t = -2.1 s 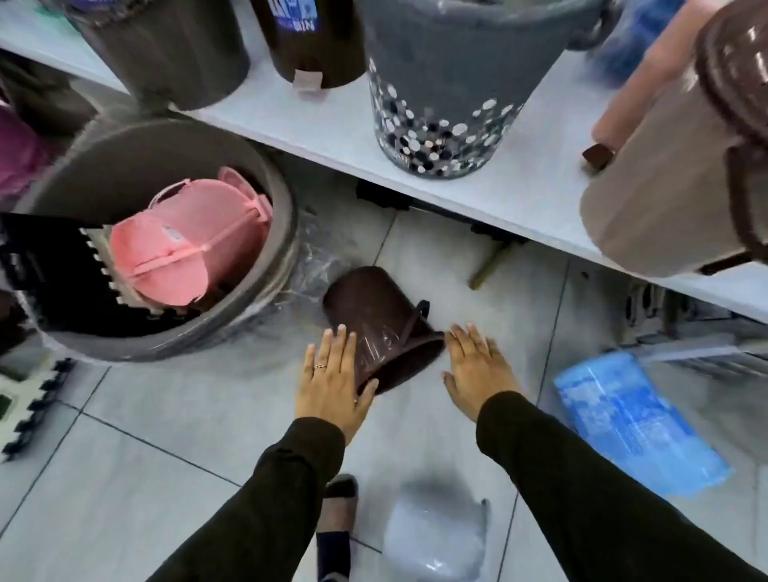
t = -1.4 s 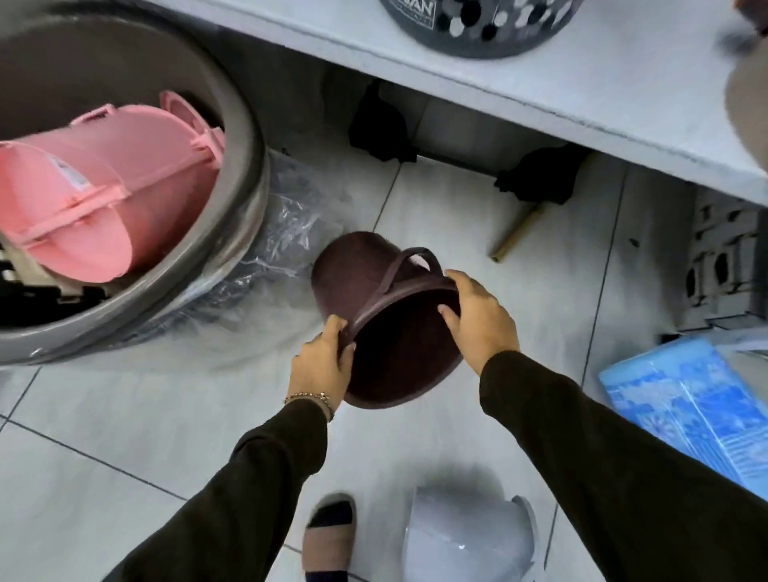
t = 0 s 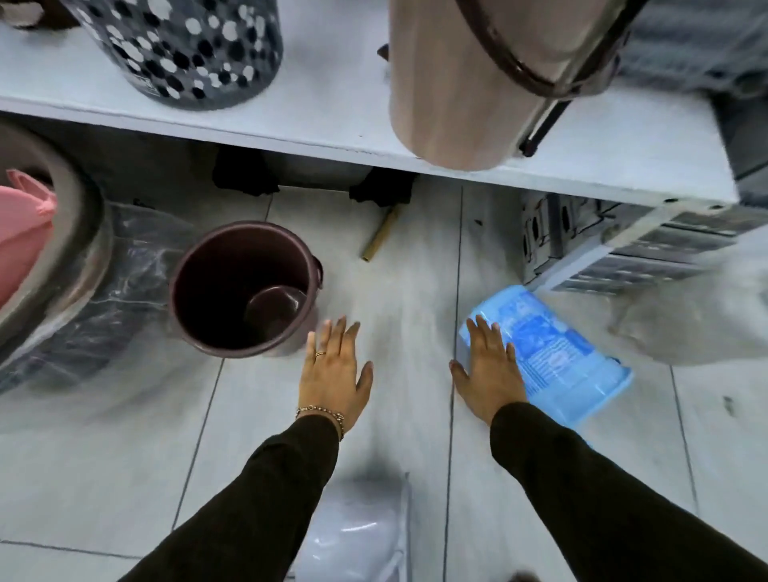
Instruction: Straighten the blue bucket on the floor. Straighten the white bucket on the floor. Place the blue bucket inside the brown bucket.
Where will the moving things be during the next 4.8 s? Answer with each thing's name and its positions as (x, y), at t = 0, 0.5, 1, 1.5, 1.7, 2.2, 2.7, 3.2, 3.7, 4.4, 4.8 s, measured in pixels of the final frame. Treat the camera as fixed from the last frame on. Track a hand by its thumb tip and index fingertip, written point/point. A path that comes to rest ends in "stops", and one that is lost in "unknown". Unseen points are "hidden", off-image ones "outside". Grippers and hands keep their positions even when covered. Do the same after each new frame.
blue patterned bucket: (552, 356) (530, 352) (559, 354) (547, 331) (547, 331) (547, 331) (547, 331) (547, 331) (547, 331) (509, 372) (291, 327)
small greyish-white bucket: (354, 530) (354, 530) (354, 530) (354, 530) (354, 530) (366, 546) (375, 498) (383, 501) stops
left hand: (377, 360)/(363, 322) (584, 443)/(566, 413) (546, 364)/(534, 365) (516, 384)/(483, 369) (488, 436)/(482, 405) (389, 541)/(399, 529) (337, 562)/(355, 554) outside/(386, 540) (521, 395)/(489, 382) (444, 427)/(419, 389) (209, 430)/(165, 401)
right hand: (467, 362)/(483, 321) (626, 400)/(614, 380) (629, 368)/(647, 332) (616, 373)/(631, 342) (601, 401)/(612, 364) outside/(422, 552) (417, 559)/(404, 552) (462, 553)/(444, 509) (592, 388)/(588, 406) (589, 416)/(576, 389) (388, 334)/(396, 277)

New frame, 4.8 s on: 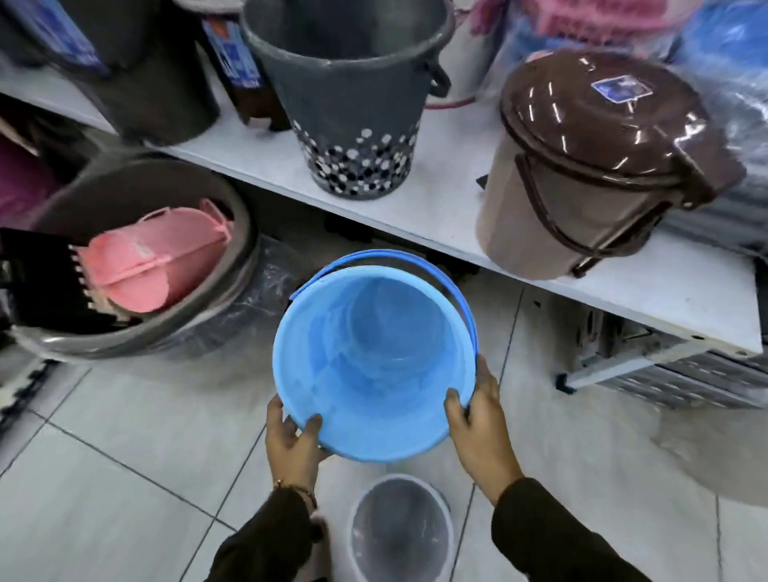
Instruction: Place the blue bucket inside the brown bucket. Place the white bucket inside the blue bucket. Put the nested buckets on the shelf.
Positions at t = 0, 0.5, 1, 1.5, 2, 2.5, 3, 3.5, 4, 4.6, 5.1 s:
dark brown bucket: (334, 322) (334, 322) (334, 322) (334, 322) (334, 322) (334, 322) (334, 322) (337, 398) (319, 405) (184, 443) (129, 23)
blue patterned bucket: (374, 360) (322, 309) (317, 334) (317, 334) (317, 334) (317, 334) (317, 334) (326, 335) (306, 333) (27, 240) hidden
small greyish-white bucket: (401, 532) (401, 532) (401, 532) (401, 532) (397, 523) (372, 361) (315, 321) (324, 336) (307, 337) (67, 259) hidden
left hand: (310, 414)/(288, 387) (276, 344)/(266, 326) (283, 364)/(264, 349) (330, 491)/(311, 464) (362, 558)/(359, 546) (327, 414)/(324, 392) (280, 349)/(275, 340) (288, 361)/(277, 358) (254, 370)/(254, 356) outside unknown
right hand: (441, 383)/(455, 345) (360, 334)/(388, 305) (367, 358)/(393, 345) (426, 516)/(452, 493) (425, 571)/(453, 537) (402, 412)/(451, 367) (337, 349)/(369, 309) (340, 352)/(362, 360) (332, 331)/(358, 352) outside/(313, 267) unknown

